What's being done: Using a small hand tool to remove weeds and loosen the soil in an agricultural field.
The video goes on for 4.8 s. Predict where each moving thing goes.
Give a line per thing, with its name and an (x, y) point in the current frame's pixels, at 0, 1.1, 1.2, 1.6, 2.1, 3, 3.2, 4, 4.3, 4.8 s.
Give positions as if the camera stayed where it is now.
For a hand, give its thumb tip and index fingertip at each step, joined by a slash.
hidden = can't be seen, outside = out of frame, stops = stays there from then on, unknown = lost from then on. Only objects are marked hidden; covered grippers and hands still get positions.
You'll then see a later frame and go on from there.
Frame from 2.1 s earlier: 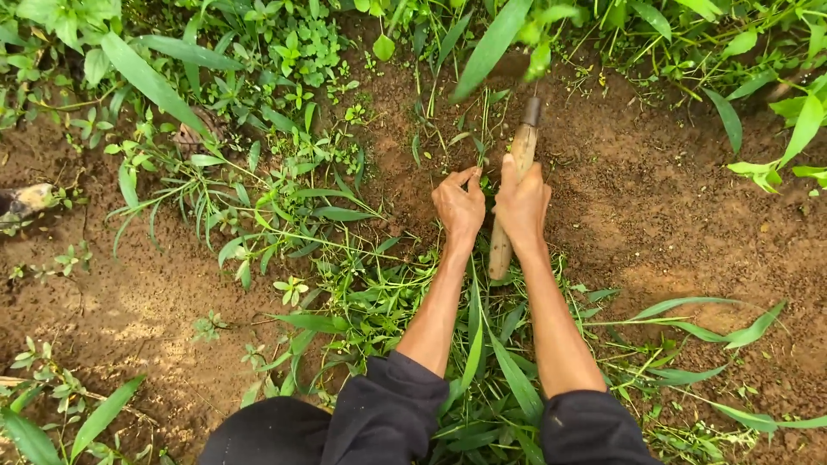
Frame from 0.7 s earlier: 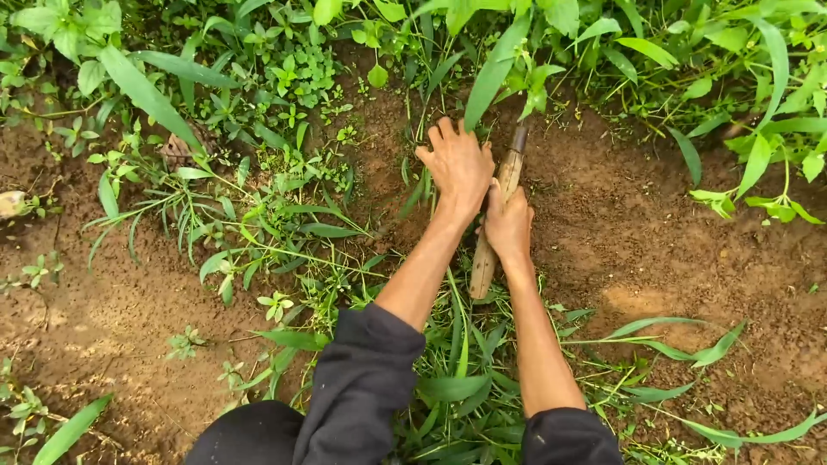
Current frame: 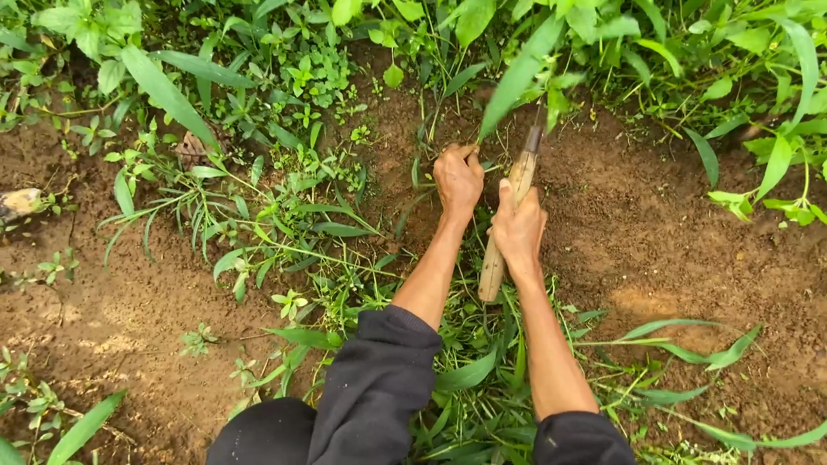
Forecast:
small hand hoe with wooden handle: (522, 173) (524, 178) (534, 175) (518, 180) (525, 209) (549, 222) (542, 184) (521, 227) (560, 239) (519, 300)
small tuft of thin weeds: (476, 155) (479, 161) (477, 159) (473, 160) (471, 185) (483, 247) (470, 256) hidden hidden hidden
left hand: (470, 156)/(476, 150) (473, 161)/(476, 154) (475, 161)/(476, 154) (472, 161)/(476, 154) (463, 184)/(467, 178) (471, 250)/(469, 262) (453, 252)/(453, 262) (454, 185)/(459, 181) (453, 167)/(454, 159) (488, 181)/(482, 186)
right hand: (509, 187)/(506, 194) (507, 196)/(504, 197) (517, 192)/(514, 192) (504, 198)/(502, 202) (510, 225)/(503, 229) (540, 233)/(527, 245) (528, 194)/(518, 203) (508, 240)/(498, 252) (547, 250)/(532, 260) (505, 307)/(496, 313)

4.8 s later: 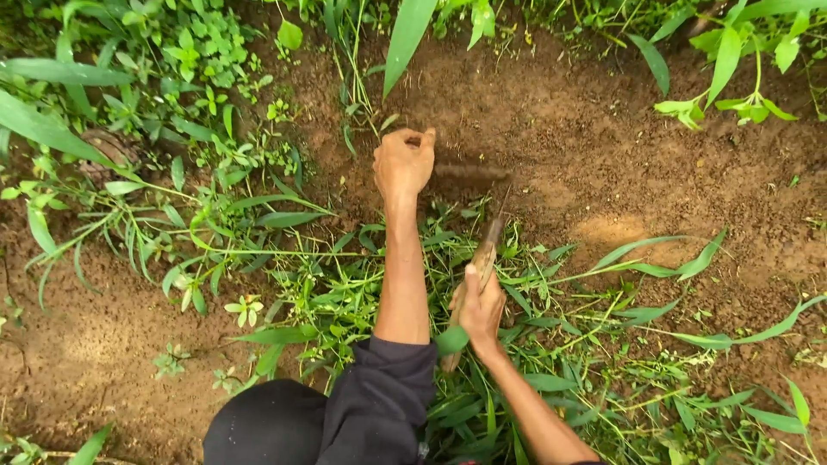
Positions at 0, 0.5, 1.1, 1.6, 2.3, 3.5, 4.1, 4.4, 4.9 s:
small hand hoe with wooden handle: (485, 256) (505, 234) (514, 220) (607, 174) (606, 168) (738, 209) (571, 123) (580, 124) (579, 123)
bunch of leafy weeds: hidden hidden hidden hidden hidden (545, 98) (510, 105) (530, 101) (526, 71)
left hand: (426, 136)/(423, 142) (410, 121)/(408, 123) (424, 136)/(425, 138) (526, 137)/(525, 134) (613, 17)/outside (542, 77)/(561, 58) (521, 99)/(516, 79) (507, 71)/(499, 44) (533, 80)/(521, 73)
right hand: (471, 267)/(464, 274) (495, 247)/(482, 257) (504, 229)/(487, 237) (598, 185)/(567, 197) (603, 179)/(572, 188) (731, 215)/(684, 213) (556, 139)/(544, 153) (565, 139)/(549, 157) (565, 140)/(549, 159)

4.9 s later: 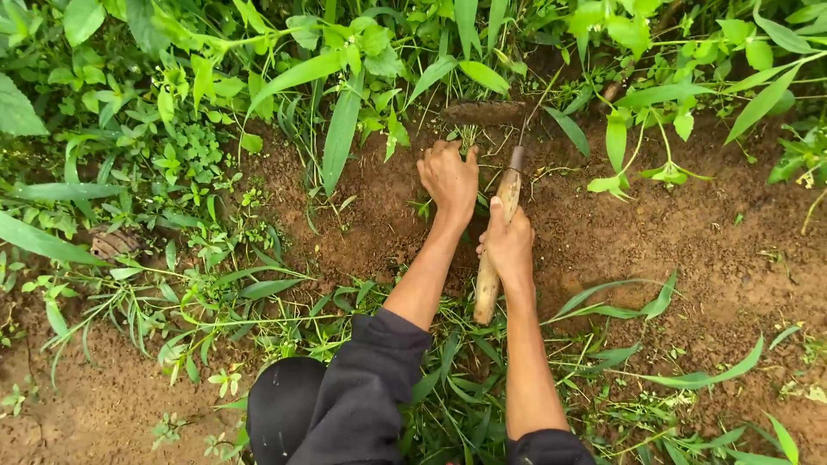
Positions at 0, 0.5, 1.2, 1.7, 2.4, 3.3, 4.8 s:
small hand hoe with wooden handle: (509, 187) (497, 194) (503, 245) (587, 243) (537, 267) (549, 239) (563, 141)
bunch of leafy weeds: (460, 145) (462, 145) (464, 203) (481, 320) hidden hidden hidden
left hand: (471, 150)/(460, 144) (466, 157)/(464, 151) (461, 228)/(456, 220) (442, 335)/(447, 325) (466, 202)/(468, 181) (480, 170)/(484, 159) (494, 116)/(492, 114)
right hand: (497, 204)/(490, 220) (486, 210)/(481, 216) (496, 259)/(485, 277) (578, 251)/(553, 258) (529, 277)/(502, 288) (545, 251)/(512, 257) (549, 154)/(531, 164)

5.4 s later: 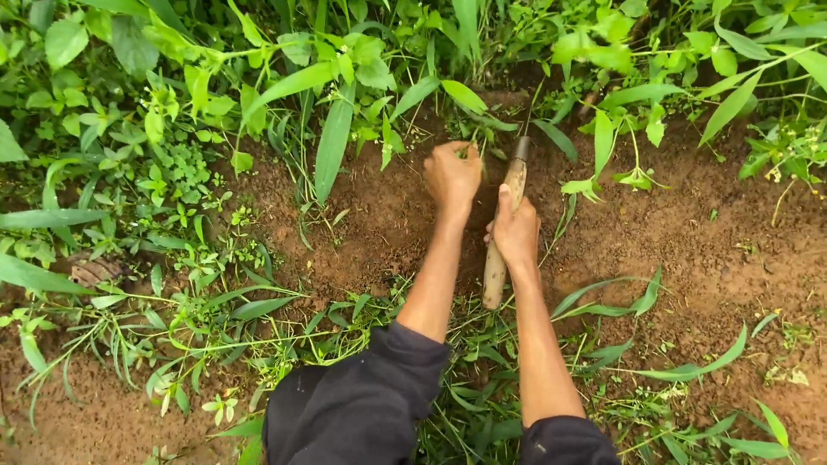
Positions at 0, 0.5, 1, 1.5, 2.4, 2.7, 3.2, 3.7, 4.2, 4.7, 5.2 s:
small hand hoe with wooden handle: (514, 180) (538, 221) (578, 197) (576, 188) (534, 226) (575, 190) (518, 292) (585, 299) (573, 310) (559, 223) (541, 227)
bunch of long grassy weeds: (473, 136) (476, 118) (504, 133) (499, 267) hidden hidden hidden hidden hidden hidden hidden
left hand: (473, 154)/(473, 151) (450, 131)/(439, 122) (490, 185)/(500, 173) (472, 325)/(468, 317) (464, 239)/(464, 246) (475, 249)/(477, 239) (485, 181)/(493, 163) (520, 255)/(519, 245) (519, 244)/(527, 243) (477, 336)/(492, 331) (438, 202)/(429, 176)
right hand: (505, 190)/(497, 211) (533, 234)/(521, 247) (572, 202)/(552, 215) (569, 201)/(550, 211) (528, 240)/(515, 248) (567, 199)/(547, 206) (513, 300)/(490, 312) (584, 300)/(551, 303) (566, 315)/(538, 311) (550, 234)/(536, 248) (537, 240)/(515, 253)

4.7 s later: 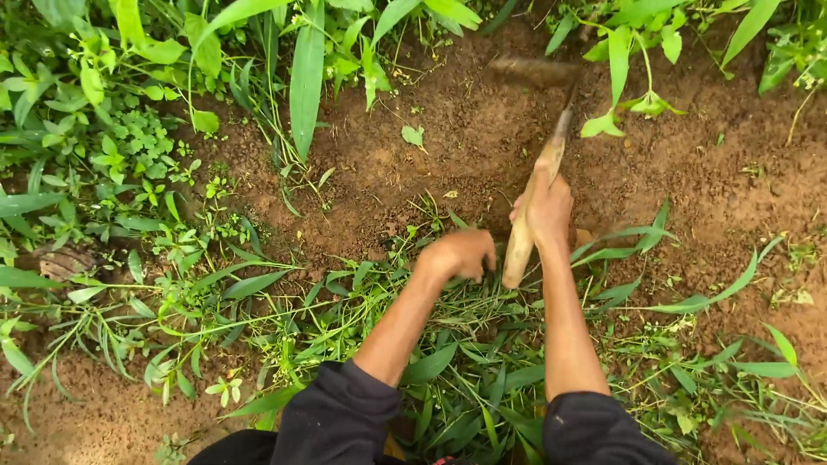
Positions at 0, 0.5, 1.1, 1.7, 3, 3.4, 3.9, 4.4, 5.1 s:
small hand hoe with wooden handle: (550, 155) (532, 159) (456, 227) (488, 186) (380, 109) (371, 136) (365, 155) (379, 167) (370, 170)
clump of thin grass stems: hidden hidden hidden hidden (322, 120) (329, 127) (325, 130) (328, 140) (329, 151)
left hand: (473, 282)/(487, 276) (419, 143)/(406, 114) (353, 138)/(364, 162) (339, 70)/(342, 21) (330, 141)/(335, 131) (337, 147)/(339, 138) (333, 150)/(335, 142) (332, 150)/(339, 143) (330, 161)/(338, 155)
right hand: (542, 168)/(528, 184) (528, 174)/(506, 191) (451, 239)/(441, 255) (482, 199)/(467, 214) (368, 129)/(369, 140) (365, 157)/(369, 176) (353, 178)/(370, 192) (374, 188)/(384, 203) (365, 189)/(373, 206)

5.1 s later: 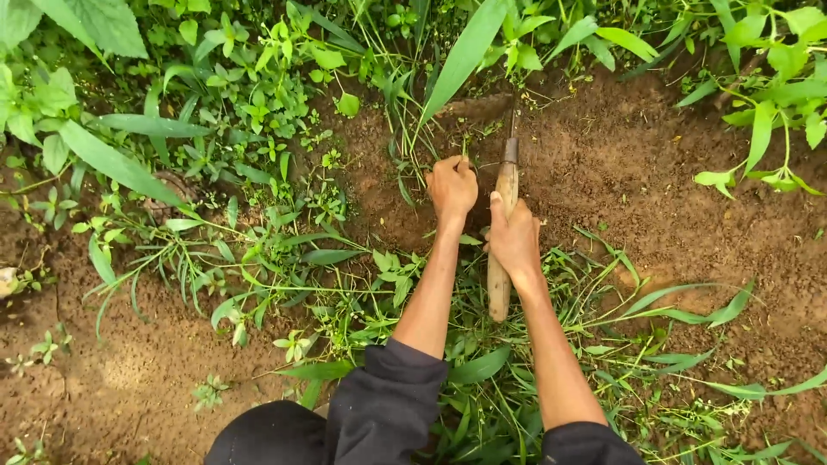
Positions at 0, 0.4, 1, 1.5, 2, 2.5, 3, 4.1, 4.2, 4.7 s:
small hand hoe with wooden handle: (507, 182) (518, 163) (516, 196) (503, 206) (565, 207) (580, 191) (643, 214) (653, 177) (655, 148) (594, 174)
clump of thin grass stems: (465, 155) (462, 153) (458, 176) (459, 182) (500, 247) (508, 265) hidden hidden hidden hidden
left hand: (462, 164)/(466, 160) (460, 165)/(469, 166) (458, 193)/(470, 196) (458, 197)/(469, 201) (495, 286)/(492, 289) (495, 252)/(492, 247) (442, 192)/(440, 187) (539, 74)/(533, 67) (545, 78)/(534, 71) (531, 124)/(529, 117)
right hand: (498, 198)/(494, 215) (507, 178)/(502, 189) (509, 213)/(499, 222) (493, 225)/(492, 236) (558, 222)/(546, 234) (569, 203)/(555, 217) (639, 225)/(617, 237) (639, 190)/(617, 202) (643, 155)/(620, 166) (584, 184)/(571, 196)

